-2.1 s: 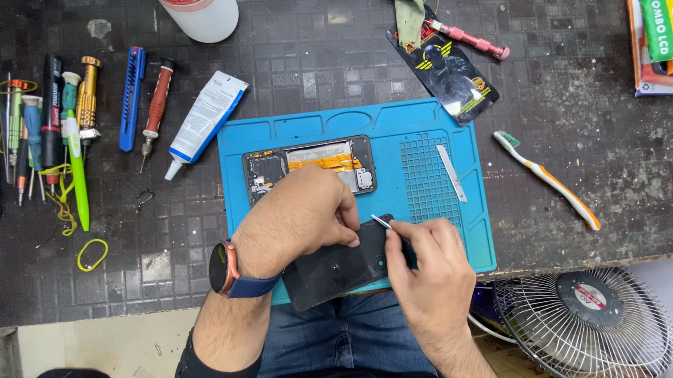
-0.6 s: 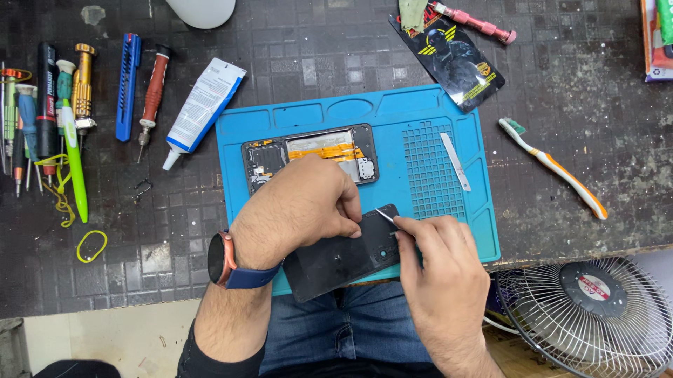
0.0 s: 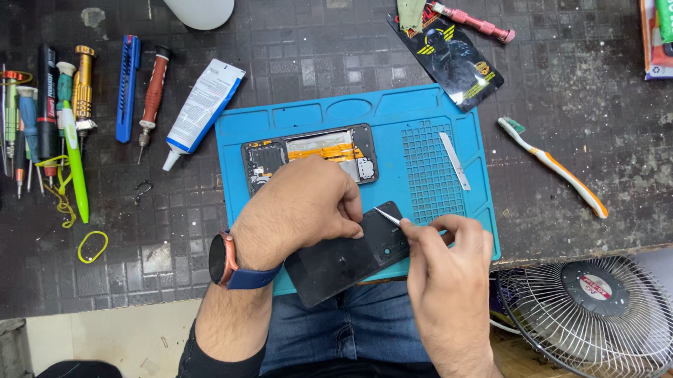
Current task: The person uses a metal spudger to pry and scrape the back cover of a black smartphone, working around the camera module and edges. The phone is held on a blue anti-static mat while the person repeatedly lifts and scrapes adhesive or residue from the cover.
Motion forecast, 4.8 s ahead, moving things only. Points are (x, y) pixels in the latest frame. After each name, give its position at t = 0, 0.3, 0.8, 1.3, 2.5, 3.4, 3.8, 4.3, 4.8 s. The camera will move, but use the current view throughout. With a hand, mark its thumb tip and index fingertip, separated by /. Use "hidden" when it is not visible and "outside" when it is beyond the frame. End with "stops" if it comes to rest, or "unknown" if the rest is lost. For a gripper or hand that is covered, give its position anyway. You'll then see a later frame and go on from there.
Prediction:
black phone back cover: (345, 254) (347, 254) (348, 254) (357, 255) (361, 256) stops
left hand: (355, 235)/(348, 222) (356, 233)/(349, 221) (357, 235)/(348, 223) (365, 234)/(361, 210) (372, 240)/(388, 199) (372, 240)/(387, 199) (372, 239)/(383, 201) (372, 240)/(376, 199) (372, 241)/(376, 197)
right hand: (412, 242)/(409, 222) (413, 245)/(415, 231) (414, 246)/(421, 235) (420, 240)/(424, 230) (414, 236)/(423, 225) (416, 242)/(424, 239) (421, 249)/(429, 247) (423, 256)/(431, 245) (424, 257)/(434, 254)

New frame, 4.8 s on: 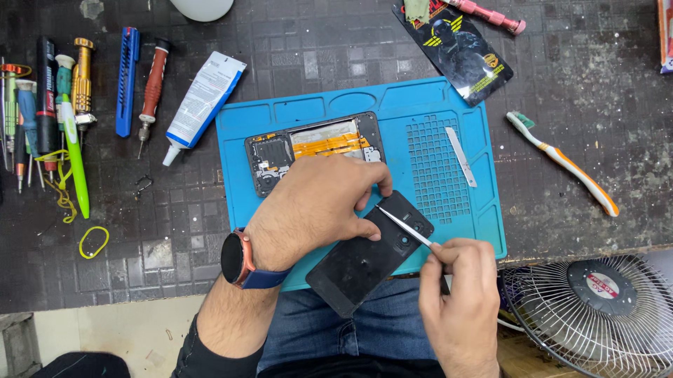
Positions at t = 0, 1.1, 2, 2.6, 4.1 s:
metal tweezers (spudger): (422, 238) (436, 232) (427, 242) (424, 244) (457, 263)
left hand: (376, 238)/(381, 194) (385, 224)/(387, 200) (378, 223)/(386, 190) (378, 225)/(384, 192) (405, 234)/(405, 228)
right hand: (430, 255)/(440, 252) (454, 249)/(457, 237) (436, 259)/(450, 246) (432, 258)/(441, 253) (478, 271)/(474, 268)

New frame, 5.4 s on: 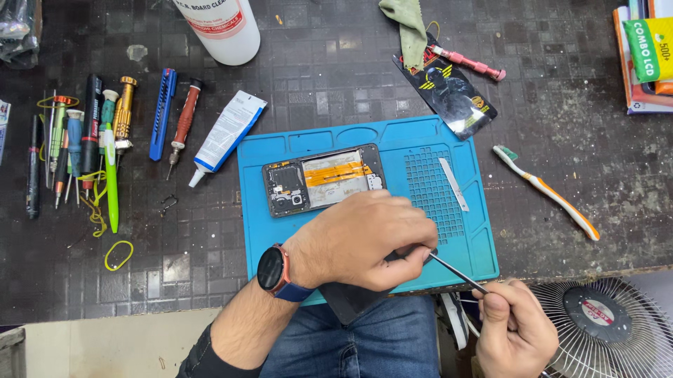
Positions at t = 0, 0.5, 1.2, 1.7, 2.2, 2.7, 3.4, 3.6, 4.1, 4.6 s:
metal tweezers (spudger): (470, 281) (474, 288) (478, 301) (511, 313) (607, 350) (517, 293) (487, 260) (483, 263) (443, 255) (430, 245)
left hand: (420, 257)/(416, 255) (416, 267)/(413, 259) (428, 265)/(421, 261) (345, 200)/(332, 203) (369, 194)/(348, 175) (292, 161)/(264, 158) (345, 313)/(337, 267) (347, 306)/(340, 259) (352, 311)/(356, 246) (356, 301)/(360, 248)
right hand: (487, 288)/(484, 287) (496, 301)/(487, 297) (502, 325)/(490, 323) (542, 346)/(536, 332) (553, 330)/(563, 337) (525, 300)/(502, 304) (482, 265)/(487, 245) (472, 262)/(474, 243) (430, 258)/(437, 245) (418, 246)/(420, 235)

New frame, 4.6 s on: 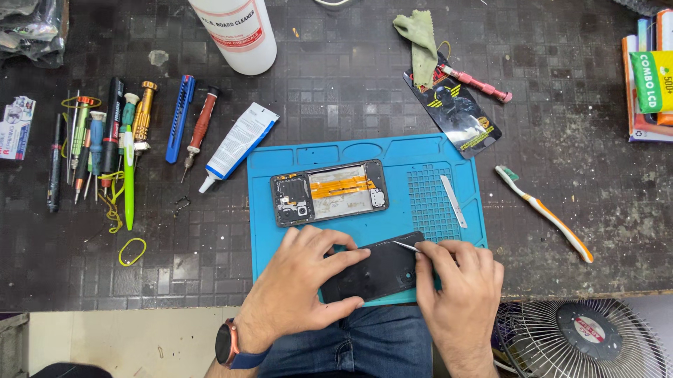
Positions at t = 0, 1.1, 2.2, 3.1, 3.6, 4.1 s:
right hand: (420, 255)/(422, 244) (416, 255)/(416, 242) (417, 258)/(417, 241) (415, 248)/(418, 239) (410, 248)/(415, 241) (404, 247)/(408, 241)

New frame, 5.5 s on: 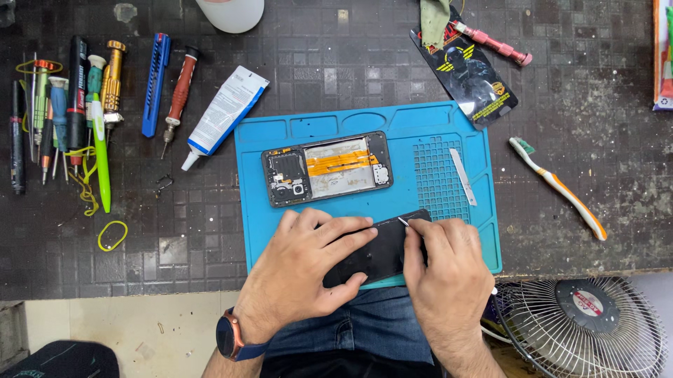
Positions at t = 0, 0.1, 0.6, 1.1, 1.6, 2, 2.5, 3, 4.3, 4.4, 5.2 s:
metal tweezers (spudger): (428, 242) (428, 241) (426, 241) (433, 238) (438, 241) stops
left hand: (360, 282)/(373, 234) (361, 282)/(373, 233) (361, 281)/(374, 233) (362, 267)/(375, 233) (407, 240)/(397, 212) (407, 235)/(396, 221) (402, 216)/(394, 215) (399, 216)/(392, 210) (393, 221)/(395, 212) (392, 221)/(394, 212) (396, 223)/(378, 222)
right hand: (412, 231)/(416, 225) (411, 231)/(416, 225) (408, 229)/(415, 223) (418, 226)/(427, 222) (421, 228)/(430, 226) stops

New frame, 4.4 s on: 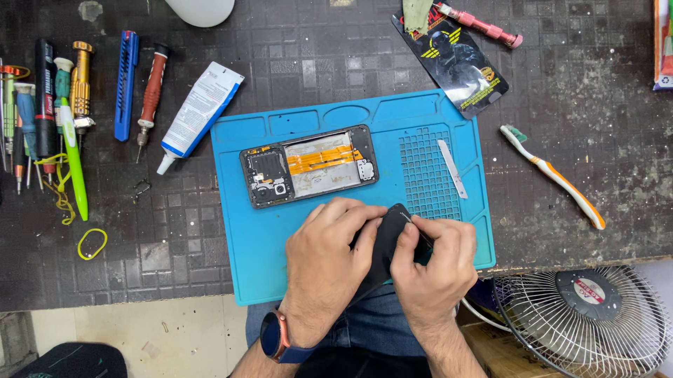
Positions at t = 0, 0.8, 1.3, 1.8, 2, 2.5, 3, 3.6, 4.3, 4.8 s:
metal tweezers (spudger): (428, 240) (428, 241) (430, 243) (430, 245) (429, 245) (429, 247) (432, 248) (454, 268) (508, 279) (505, 249)
left hand: (376, 222)/(378, 212) (381, 223)/(362, 222) (378, 217)/(360, 218) (352, 223)/(347, 229) (338, 219)/(347, 222) (340, 237)/(330, 237) (321, 240)/(313, 241) (348, 305)/(337, 232) (344, 286)/(340, 241) (342, 284)/(337, 244)
right hand: (410, 223)/(421, 223) (411, 223)/(420, 223) (412, 226)/(422, 225) (413, 225)/(420, 226) (413, 224)/(420, 225) (411, 226)/(420, 223) (414, 229)/(422, 222) (429, 245)/(442, 249) (555, 308)/(557, 304) (490, 298)/(491, 275)

